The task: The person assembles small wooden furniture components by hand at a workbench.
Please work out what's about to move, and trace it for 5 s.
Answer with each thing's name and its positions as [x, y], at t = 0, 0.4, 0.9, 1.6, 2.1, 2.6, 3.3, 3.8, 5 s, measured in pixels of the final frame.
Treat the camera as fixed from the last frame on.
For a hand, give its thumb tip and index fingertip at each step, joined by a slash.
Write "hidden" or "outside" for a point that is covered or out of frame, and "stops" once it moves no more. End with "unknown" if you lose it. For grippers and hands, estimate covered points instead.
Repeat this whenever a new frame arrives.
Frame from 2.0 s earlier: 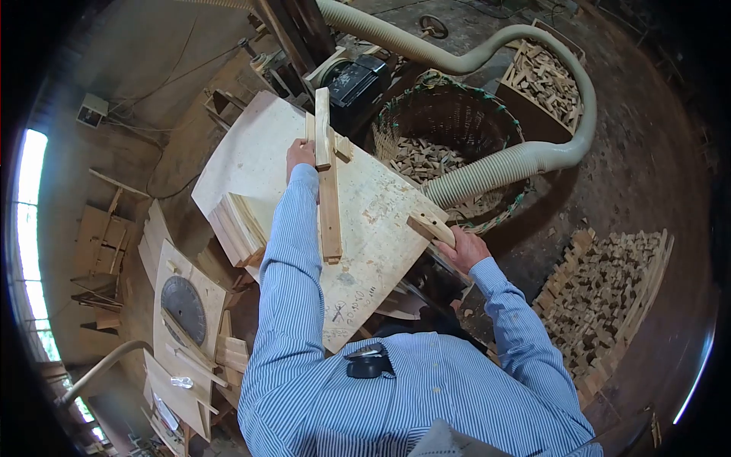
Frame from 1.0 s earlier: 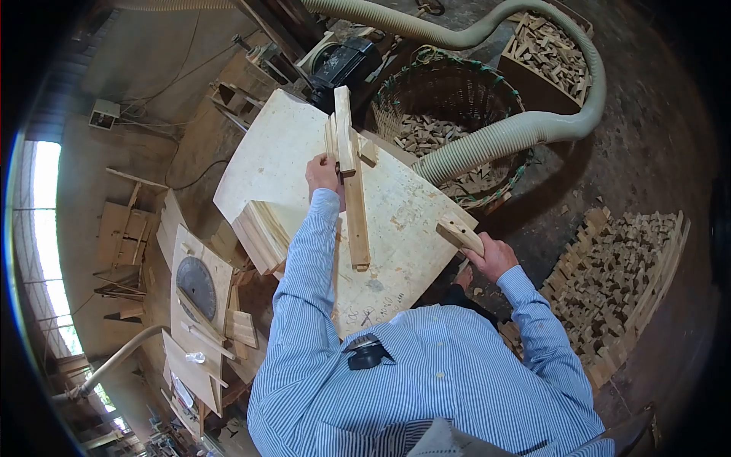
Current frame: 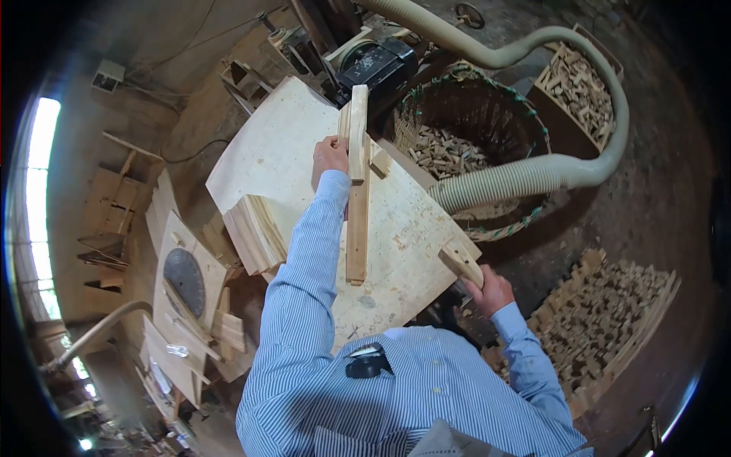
plywood sliding table with fence and handle: [348, 223] [361, 221] [366, 216] [348, 216] [352, 211] [350, 203] [343, 215] [347, 222] [342, 222]

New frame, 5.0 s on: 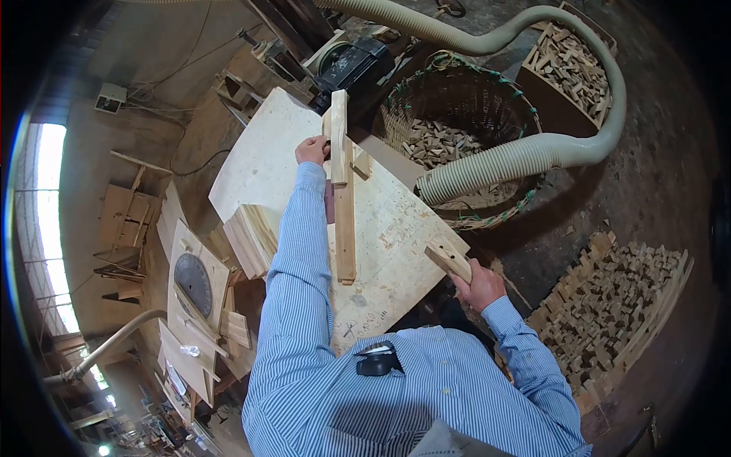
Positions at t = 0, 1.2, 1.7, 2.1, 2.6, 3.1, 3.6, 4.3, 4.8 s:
pale short wood strip: [327, 126] [320, 126] [318, 129] [394, 211] [478, 284] [486, 280] [549, 255] hidden hidden
left hand: [324, 136]/[325, 136] [319, 132]/[320, 131] [317, 138]/[312, 134] [385, 224]/[376, 203] [466, 295]/[466, 273] [438, 285]/[426, 266] [380, 267]/[356, 255] [381, 266]/[358, 254] [374, 260]/[361, 247]
right hand: [455, 278]/[470, 270] [452, 273]/[466, 263] [452, 276]/[468, 266] [464, 275]/[481, 252] [488, 286]/[485, 271] [501, 270]/[497, 271] [554, 252]/[556, 253] [559, 213]/[557, 203] [479, 304]/[483, 281]

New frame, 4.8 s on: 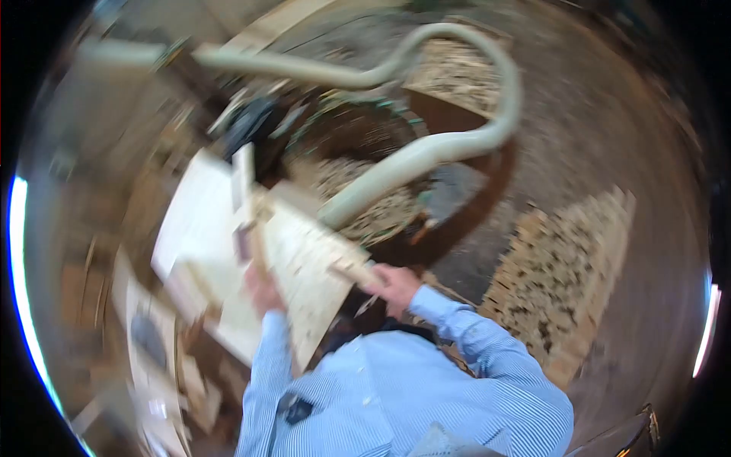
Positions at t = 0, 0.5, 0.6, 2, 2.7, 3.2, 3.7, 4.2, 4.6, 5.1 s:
brownish short wood strip: hidden [165, 292] [165, 292] [172, 290] [225, 196] [232, 191] [230, 187] [228, 186] [225, 181] [223, 181]
left hand: [270, 271]/[257, 262] [235, 271]/[219, 267] [201, 290]/[185, 291] [179, 306]/[171, 299] [224, 212]/[222, 204] [230, 205]/[230, 200] [231, 198]/[226, 195] [231, 198]/[226, 192] [228, 195]/[223, 189] [227, 191]/[222, 186]
right hand: [365, 289]/[370, 271] [342, 274]/[350, 256] stops

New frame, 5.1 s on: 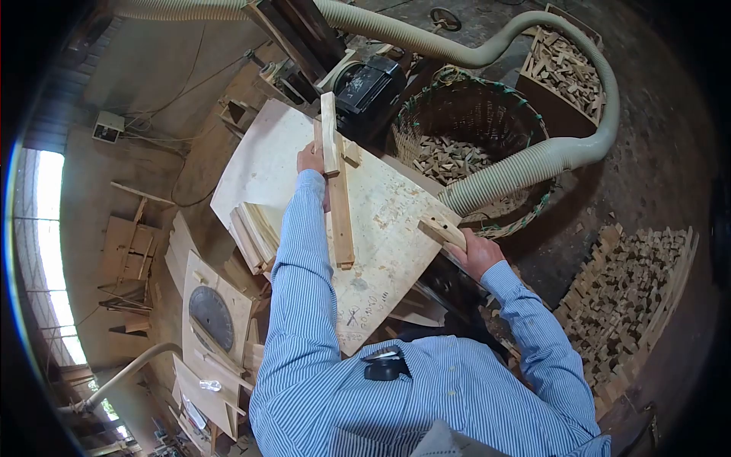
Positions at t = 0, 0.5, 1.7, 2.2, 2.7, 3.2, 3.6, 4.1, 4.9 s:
left hand: [321, 146]/[315, 140] [323, 148]/[317, 142] [326, 156]/[323, 158] [325, 147]/[321, 151] [322, 144]/[317, 146] [319, 143]/[316, 147] [319, 144]/[316, 145] [325, 147]/[318, 141] [324, 150]/[321, 153]

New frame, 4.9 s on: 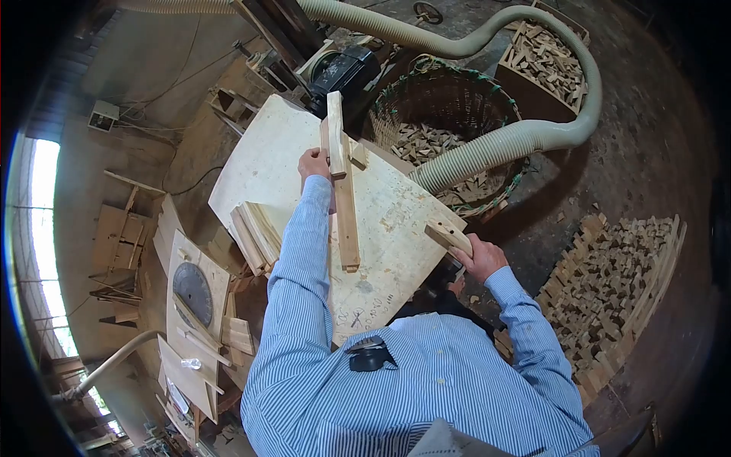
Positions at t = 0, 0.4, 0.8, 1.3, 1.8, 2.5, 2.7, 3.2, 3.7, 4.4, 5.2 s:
brownish short wood strip: [324, 138] [323, 128] [321, 127] [317, 127] [317, 128] [314, 131] [321, 136] [323, 128] stops
left hand: [325, 150]/[321, 151] [323, 139]/[321, 141] [322, 137]/[318, 139] [316, 136]/[313, 138] [317, 133]/[312, 135] [315, 142]/[308, 135] [322, 147]/[312, 142] [320, 134]/[320, 136] [320, 131]/[320, 132] stops

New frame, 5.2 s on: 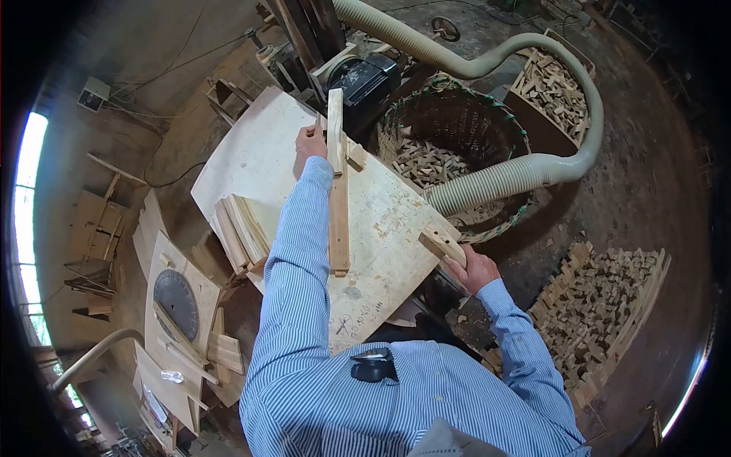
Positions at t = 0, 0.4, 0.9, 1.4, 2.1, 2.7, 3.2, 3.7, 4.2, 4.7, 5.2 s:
brownish short wood strip: [320, 125] [321, 136] [383, 194] [387, 155] [365, 153] [406, 175] hidden hidden hidden hidden hidden
tan short wood strip: [232, 233] [232, 233] [232, 233] [232, 233] [232, 233] [232, 233] [232, 233] [232, 233] [224, 236] [307, 155] [325, 143]
left hand: [319, 127]/[317, 128] [318, 141]/[310, 138] [376, 194]/[373, 185] [355, 174]/[347, 171] [355, 175]/[337, 164] [355, 175]/[338, 164] [351, 173]/[338, 163] [250, 220]/[232, 216] [232, 244]/[219, 241] [314, 172]/[305, 166] [327, 158]/[320, 151]
right hand: [449, 260]/[462, 252] [450, 264]/[464, 256] [420, 232]/[423, 203] [383, 170]/[387, 157] [366, 153]/[369, 145] [408, 161]/[407, 162] [471, 191]/[473, 181] [439, 253]/[451, 221] [437, 251]/[449, 220] [440, 253]/[453, 219] [441, 255]/[456, 224]

